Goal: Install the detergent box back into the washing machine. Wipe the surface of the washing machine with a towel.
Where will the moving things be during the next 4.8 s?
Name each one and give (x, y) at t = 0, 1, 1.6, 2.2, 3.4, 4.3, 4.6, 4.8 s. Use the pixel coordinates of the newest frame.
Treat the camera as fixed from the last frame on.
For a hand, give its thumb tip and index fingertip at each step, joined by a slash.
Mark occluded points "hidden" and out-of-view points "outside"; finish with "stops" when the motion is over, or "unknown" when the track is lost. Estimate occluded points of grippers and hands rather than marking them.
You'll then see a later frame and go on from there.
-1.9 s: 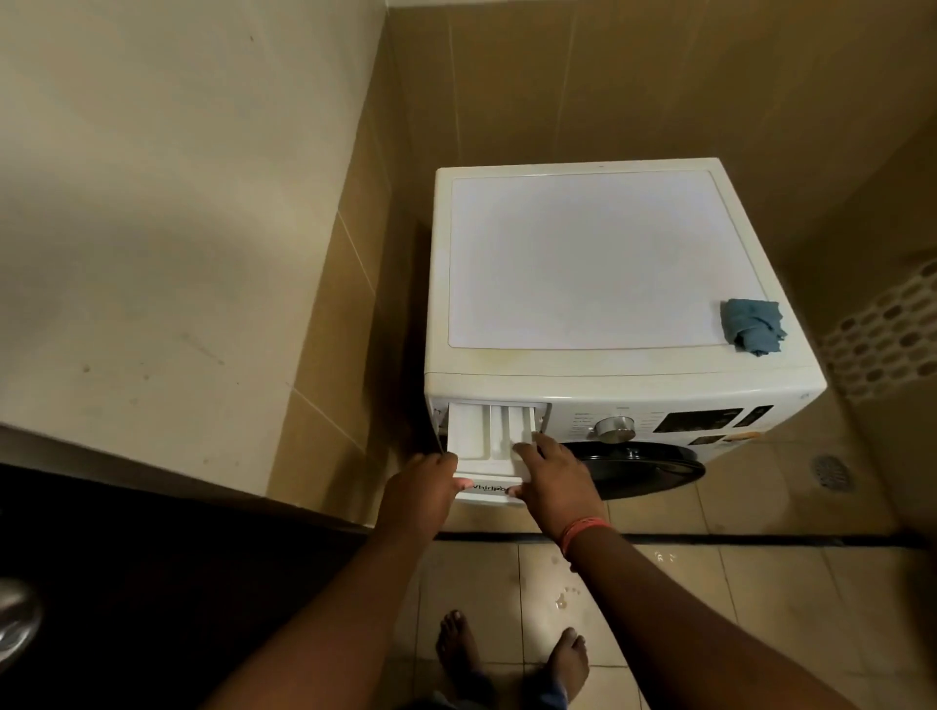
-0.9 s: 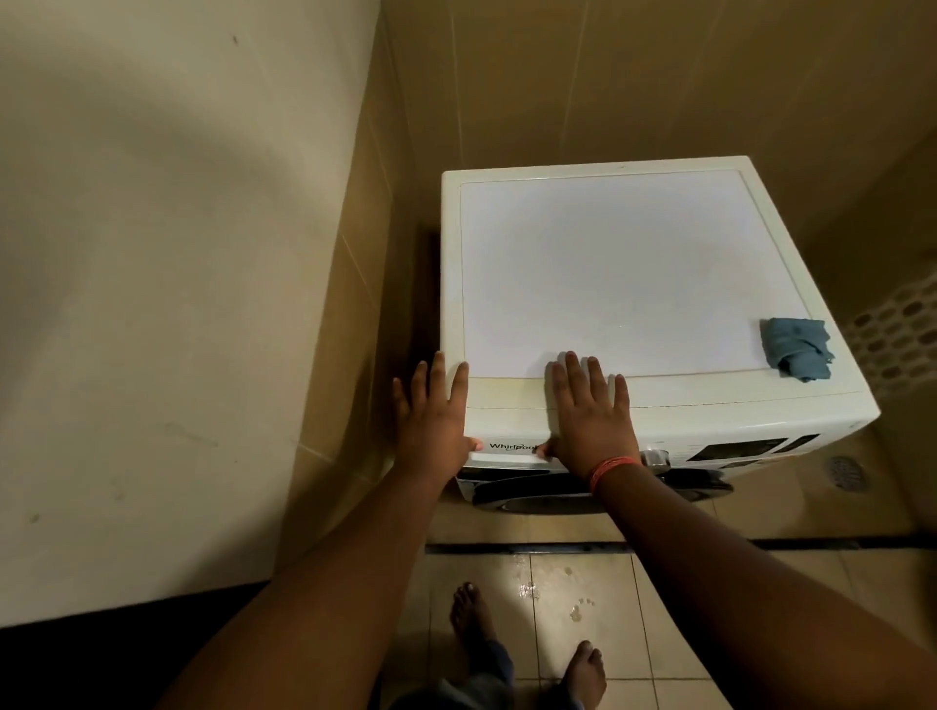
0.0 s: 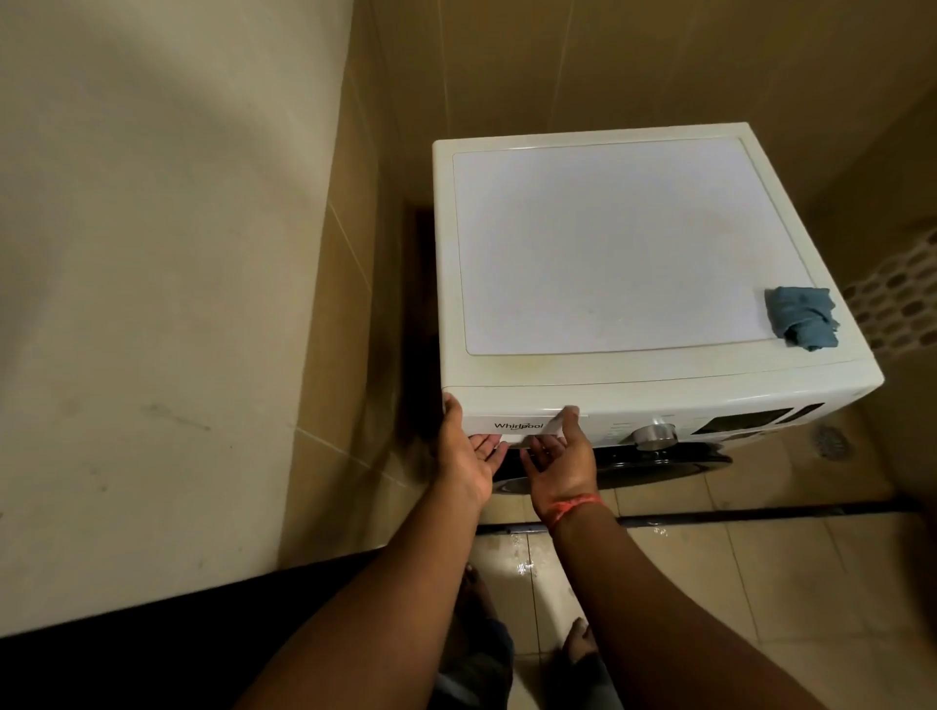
white detergent drawer: (512, 429) (530, 487) (525, 473) (519, 429) (509, 430) stops
small blue towel: (802, 316) (802, 316) (802, 316) (802, 316) (793, 318) (812, 339) (799, 351) (801, 355)
left hand: (452, 393)/(472, 413) (490, 518)/(440, 510) (489, 507)/(466, 420) (489, 426)/(496, 345) (761, 327)/(738, 276) (803, 323)/(798, 343) (778, 349)/(775, 337) (794, 353)/(781, 328)
right hand: (563, 407)/(540, 420) (575, 548)/(626, 521) (582, 506)/(606, 416) (563, 424)/(576, 346) (808, 301)/(809, 284) (844, 302)/(828, 288) (854, 334)/(816, 304) (857, 335)/(817, 315)

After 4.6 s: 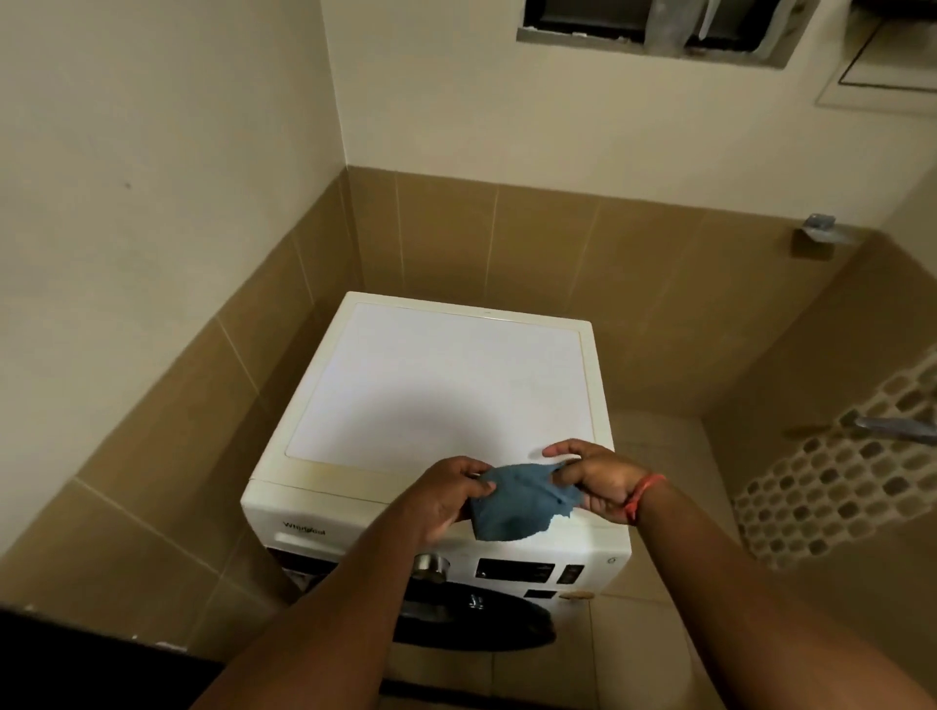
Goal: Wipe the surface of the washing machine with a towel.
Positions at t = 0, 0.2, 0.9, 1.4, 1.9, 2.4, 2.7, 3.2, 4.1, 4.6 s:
small blue towel: (523, 499) (542, 506) (571, 487) (553, 477) (552, 484) (578, 486) (576, 487) (583, 496) (567, 508) (558, 495)
left hand: (493, 491)/(496, 481) (517, 499)/(517, 477) (526, 504)/(511, 505) (476, 518)/(458, 497) (464, 494)/(426, 479) (502, 473)/(462, 472) (532, 481)/(491, 485) (522, 498)/(480, 515) (479, 519)/(436, 538) (515, 478)/(474, 488)
right hand: (554, 490)/(539, 460) (576, 495)/(563, 474) (561, 500)/(542, 464) (541, 504)/(530, 466) (550, 522)/(527, 480) (599, 523)/(557, 496) (602, 525)/(560, 499) (616, 533)/(569, 512) (597, 551)/(554, 519) (589, 525)/(548, 506)

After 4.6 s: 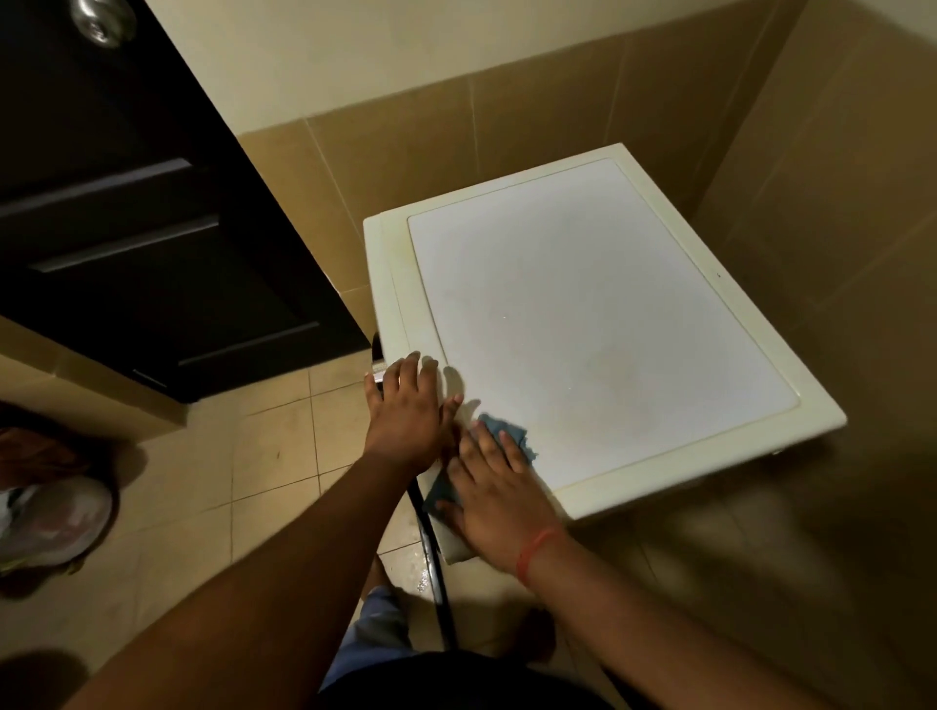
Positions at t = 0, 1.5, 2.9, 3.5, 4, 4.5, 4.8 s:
small blue towel: (480, 458) (699, 427) (733, 376) (680, 364) (638, 366) (560, 377) (503, 389)
left hand: (455, 391)/(429, 359) (560, 390)/(530, 357) (550, 384)/(523, 333) (481, 382)/(452, 334) (455, 389)/(428, 341) (420, 376)/(402, 333) (381, 357)/(370, 318)
right hand: (443, 495)/(455, 447) (660, 442)/(672, 401) (696, 377)/(718, 344) (647, 367)/(669, 333) (605, 363)/(630, 336) (532, 382)/(554, 350) (473, 397)/(496, 364)

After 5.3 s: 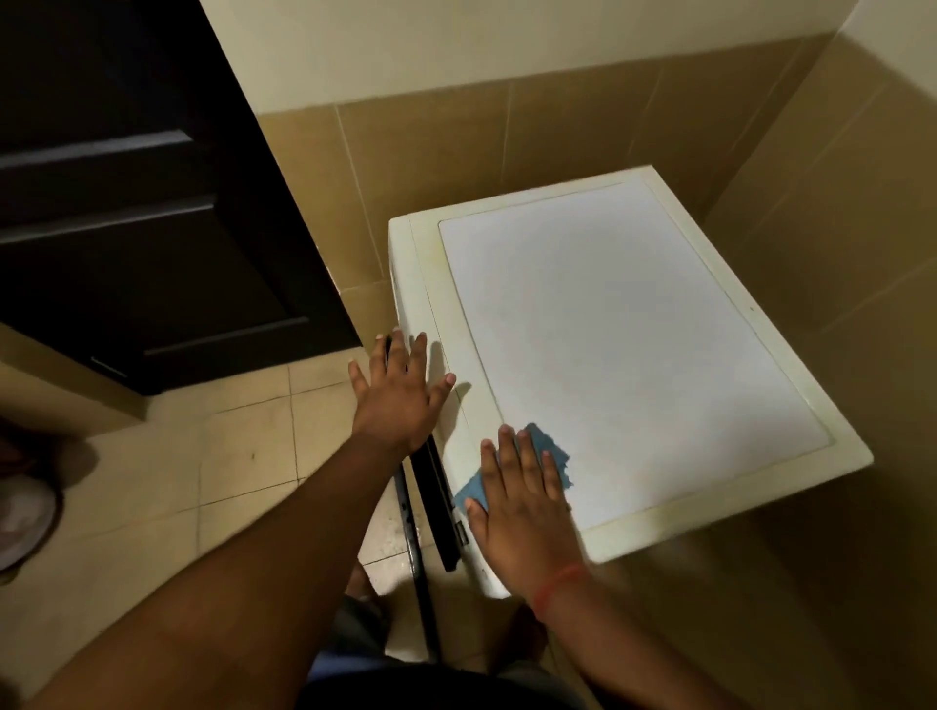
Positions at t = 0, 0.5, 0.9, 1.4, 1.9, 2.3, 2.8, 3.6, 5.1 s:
small blue towel: (514, 468) (505, 458) (531, 524) (530, 525) (517, 486) (505, 456) (472, 379) (465, 373) (656, 389)
left hand: (447, 373)/(417, 330) (421, 431)/(377, 392) (436, 436)/(397, 390) (424, 465)/(397, 409) (465, 406)/(431, 360) (465, 383)/(422, 344) (427, 358)/(391, 324) (391, 356)/(360, 325) (500, 349)/(464, 312)
right hand: (475, 497)/(495, 442) (467, 491)/(480, 434) (487, 565)/(507, 498) (480, 549)/(506, 488) (472, 524)/(487, 463) (468, 495)/(470, 435) (433, 413)/(438, 367) (433, 397)/(444, 354) (629, 399)/(640, 366)

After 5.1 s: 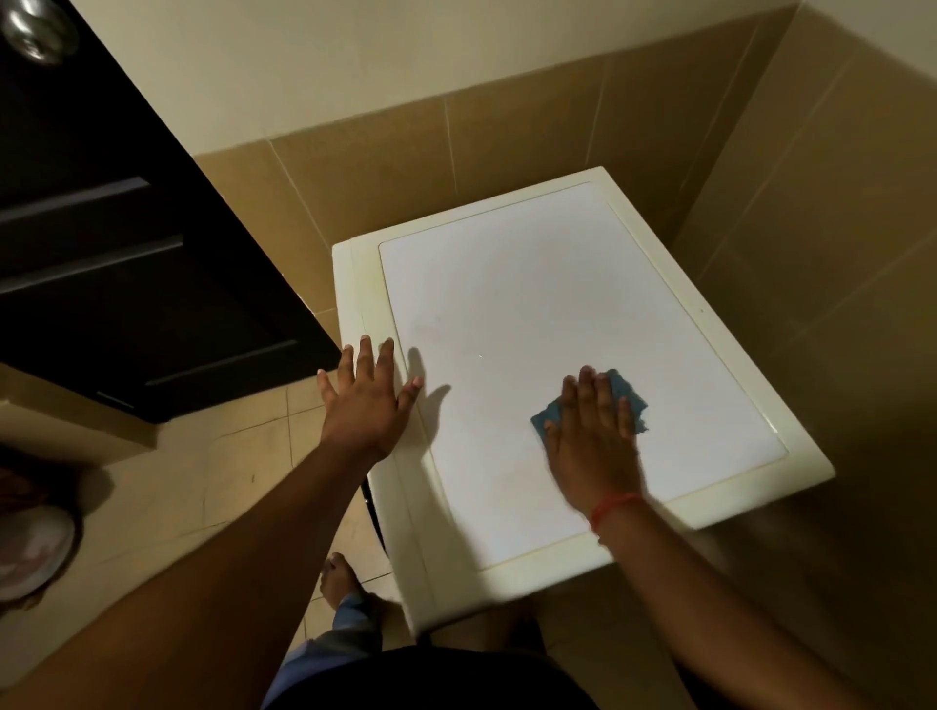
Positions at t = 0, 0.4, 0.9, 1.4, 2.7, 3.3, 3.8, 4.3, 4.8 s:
small blue towel: (589, 408) (629, 424) (739, 392) (757, 415) (399, 415) (484, 363) (497, 373) (536, 384) (609, 353)
left hand: (415, 376)/(385, 339) (456, 393)/(421, 354) (449, 403)/(413, 362) (500, 394)/(470, 347) (344, 437)/(309, 404) (328, 409)/(301, 377) (376, 406)/(346, 367) (412, 396)/(377, 362) (461, 387)/(428, 350)
right hand: (557, 421)/(575, 384) (598, 447)/(604, 403) (709, 386)/(723, 363) (733, 415)/(744, 391) (357, 449)/(373, 403) (453, 370)/(475, 339) (472, 390)/(479, 354) (514, 412)/(518, 371) (575, 364)/(592, 332)

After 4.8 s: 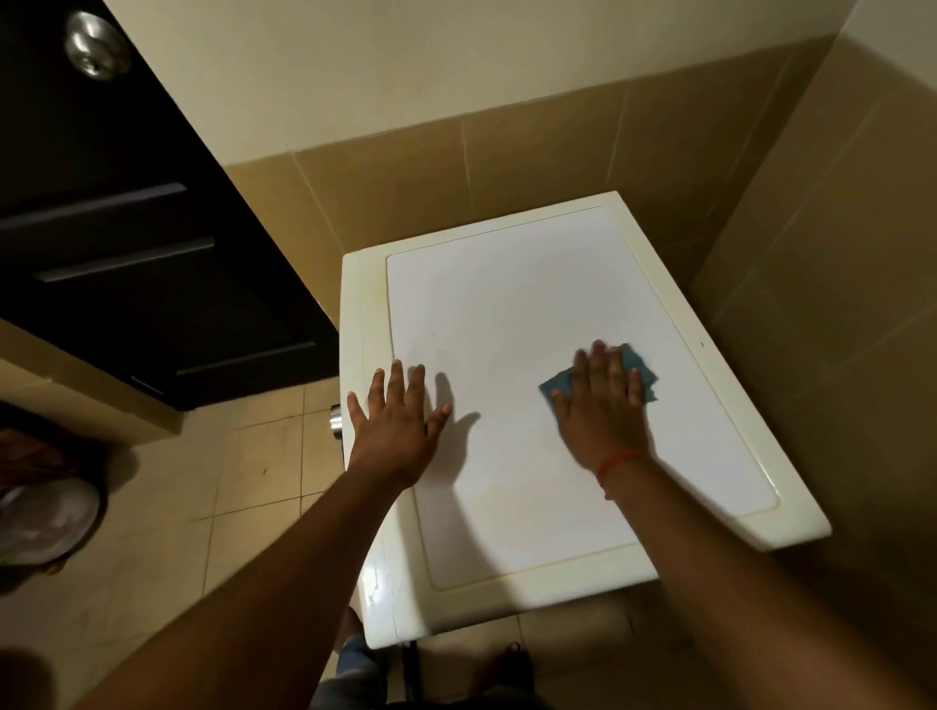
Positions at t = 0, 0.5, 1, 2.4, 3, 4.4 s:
small blue towel: (599, 381) (620, 371) (641, 368) (511, 377) (423, 372) (484, 334)
left hand: (442, 402)/(416, 362) (467, 388)/(441, 349) (460, 390)/(436, 350) (345, 399)/(322, 366) (286, 372)/(288, 341) (337, 353)/(319, 327)
right hand: (562, 390)/(584, 358) (592, 379)/(606, 347) (617, 377)/(628, 346) (484, 392)/(498, 358) (391, 384)/(423, 357) (459, 346)/(477, 316)

